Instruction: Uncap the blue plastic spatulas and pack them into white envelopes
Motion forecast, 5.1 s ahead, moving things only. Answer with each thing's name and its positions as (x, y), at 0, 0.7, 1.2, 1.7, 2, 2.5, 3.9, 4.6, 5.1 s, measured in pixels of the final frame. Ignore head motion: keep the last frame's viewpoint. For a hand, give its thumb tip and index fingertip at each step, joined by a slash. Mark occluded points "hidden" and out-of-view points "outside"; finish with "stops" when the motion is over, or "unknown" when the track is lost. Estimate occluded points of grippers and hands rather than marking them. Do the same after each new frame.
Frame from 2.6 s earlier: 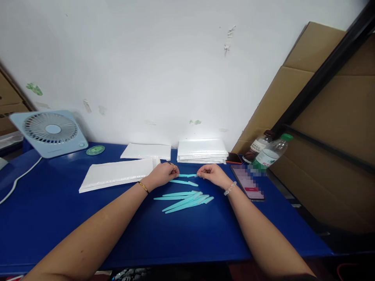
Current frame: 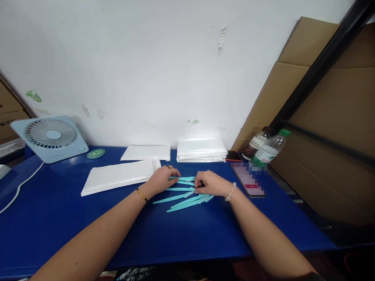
blue plastic spatula: hidden hidden hidden hidden hidden (198, 210) (198, 210) (190, 200) (186, 172)
left hand: (179, 179)/(180, 177) (180, 179)/(180, 176) (184, 182)/(183, 180) (181, 178)/(179, 179) (183, 183)/(184, 177) (185, 182)/(184, 184) (181, 180)/(180, 183) (186, 182)/(188, 176) (181, 173)/(180, 182)
right hand: (197, 193)/(198, 190) (201, 181)/(201, 180) (191, 190)/(193, 189) (204, 178)/(204, 178) (206, 194)/(205, 191) (201, 183)/(201, 183) (204, 180)/(205, 181) (208, 203)/(207, 202) (207, 170)/(206, 170)

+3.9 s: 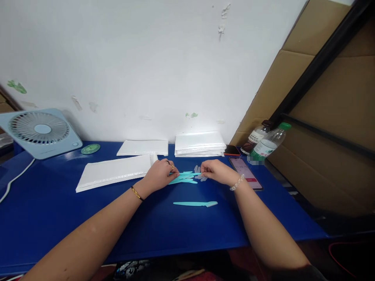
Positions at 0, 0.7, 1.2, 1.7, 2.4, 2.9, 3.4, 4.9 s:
blue plastic spatula: (195, 204) (188, 195) (184, 166) (181, 164) (183, 172) (179, 191) stops
left hand: (179, 175)/(177, 178) (184, 177)/(186, 171) (178, 168)/(178, 177) (177, 166)/(176, 171) (181, 174)/(181, 178) (176, 180)/(177, 177) (178, 173)/(175, 176) (175, 179)/(175, 178)
right hand: (202, 174)/(203, 176) (206, 197)/(205, 196) (206, 164)/(204, 165) (202, 158)/(202, 162) (193, 172)/(192, 172) (206, 175)/(202, 176) (205, 176)/(202, 176) (201, 178)/(201, 178)

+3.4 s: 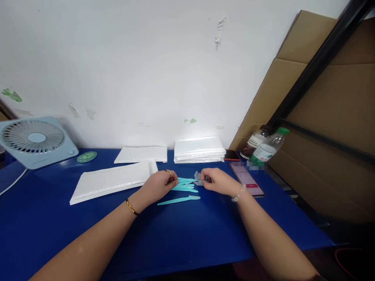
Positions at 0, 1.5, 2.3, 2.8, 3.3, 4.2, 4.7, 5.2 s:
left hand: (178, 181)/(175, 184) (175, 187)/(175, 186) (172, 178)/(170, 180) (173, 179)/(171, 181) (175, 179)/(172, 181) (181, 185)/(177, 186) (175, 189)/(175, 188) (175, 187)/(174, 187)
right hand: (206, 184)/(203, 184) (202, 186)/(202, 185) (201, 182)/(198, 183) (207, 183)/(205, 184) (198, 174)/(195, 174) (195, 183)/(193, 183) (205, 180)/(204, 180) (203, 180)/(202, 181)

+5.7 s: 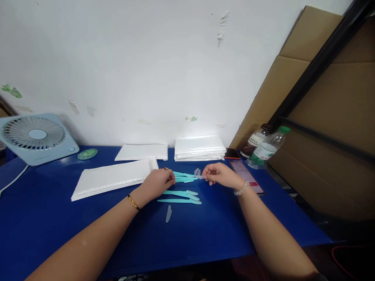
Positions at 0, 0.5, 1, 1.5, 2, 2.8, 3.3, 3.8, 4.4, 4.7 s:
left hand: (173, 181)/(171, 185) (178, 184)/(175, 187) (175, 178)/(170, 183) (175, 176)/(172, 180) (177, 179)/(174, 182) (172, 173)/(167, 180) (174, 173)/(171, 178) (172, 173)/(175, 169) (170, 172)/(170, 175) (171, 171)/(170, 174)
right hand: (203, 177)/(204, 179) (199, 182)/(199, 183) (208, 175)/(207, 176) (202, 178)/(201, 179) (201, 176)/(197, 177) (203, 167)/(202, 166) (200, 165)/(200, 169) (200, 172)/(197, 169) (202, 169)/(200, 171) (201, 170)/(199, 171)

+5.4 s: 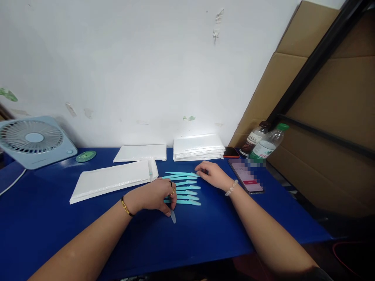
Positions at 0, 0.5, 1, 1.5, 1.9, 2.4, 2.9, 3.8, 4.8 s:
white padded envelope: (112, 180) (112, 180) (112, 180) (112, 180) (112, 180) (112, 180) (112, 180) (117, 181) (145, 187)
bunch of blue plastic spatulas: (185, 189) (185, 189) (185, 189) (185, 189) (185, 189) (185, 189) (183, 186) (183, 177) (183, 184)
clear plastic cap: (173, 216) (185, 183) (194, 172) (197, 167) (197, 168) (192, 175) hidden hidden hidden
left hand: (173, 217)/(175, 211) (184, 181)/(175, 188) (170, 176)/(168, 178) (169, 173)/(166, 179) (169, 171)/(167, 177) (174, 174)/(173, 177) (177, 190)/(176, 184) (130, 189)/(135, 168) (166, 196)/(172, 175)
right hand: (199, 173)/(195, 173) (188, 187)/(183, 182) (194, 169)/(195, 171) (198, 168)/(200, 167) (199, 165)/(200, 167) (193, 172)/(194, 175) (189, 194)/(185, 182) (194, 183)/(194, 181) (181, 188)/(180, 176)

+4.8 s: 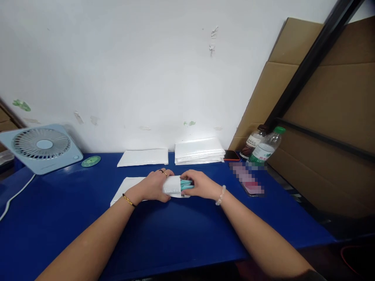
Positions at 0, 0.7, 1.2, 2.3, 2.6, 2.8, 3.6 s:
white padded envelope: (149, 190) (152, 189) (154, 189) (155, 196) (159, 182) (151, 182) (144, 155)
left hand: (169, 199)/(175, 178) (175, 199)/(176, 176) (176, 186)/(176, 174) (173, 209)/(174, 198) (177, 200)/(181, 183) (178, 199)/(186, 166) (161, 159)/(165, 148)
right hand: (184, 191)/(182, 179) (193, 163)/(184, 161) (188, 182)/(185, 171) (181, 215)/(180, 208) (181, 191)/(181, 193) (185, 175)/(184, 180) (187, 174)/(186, 178)

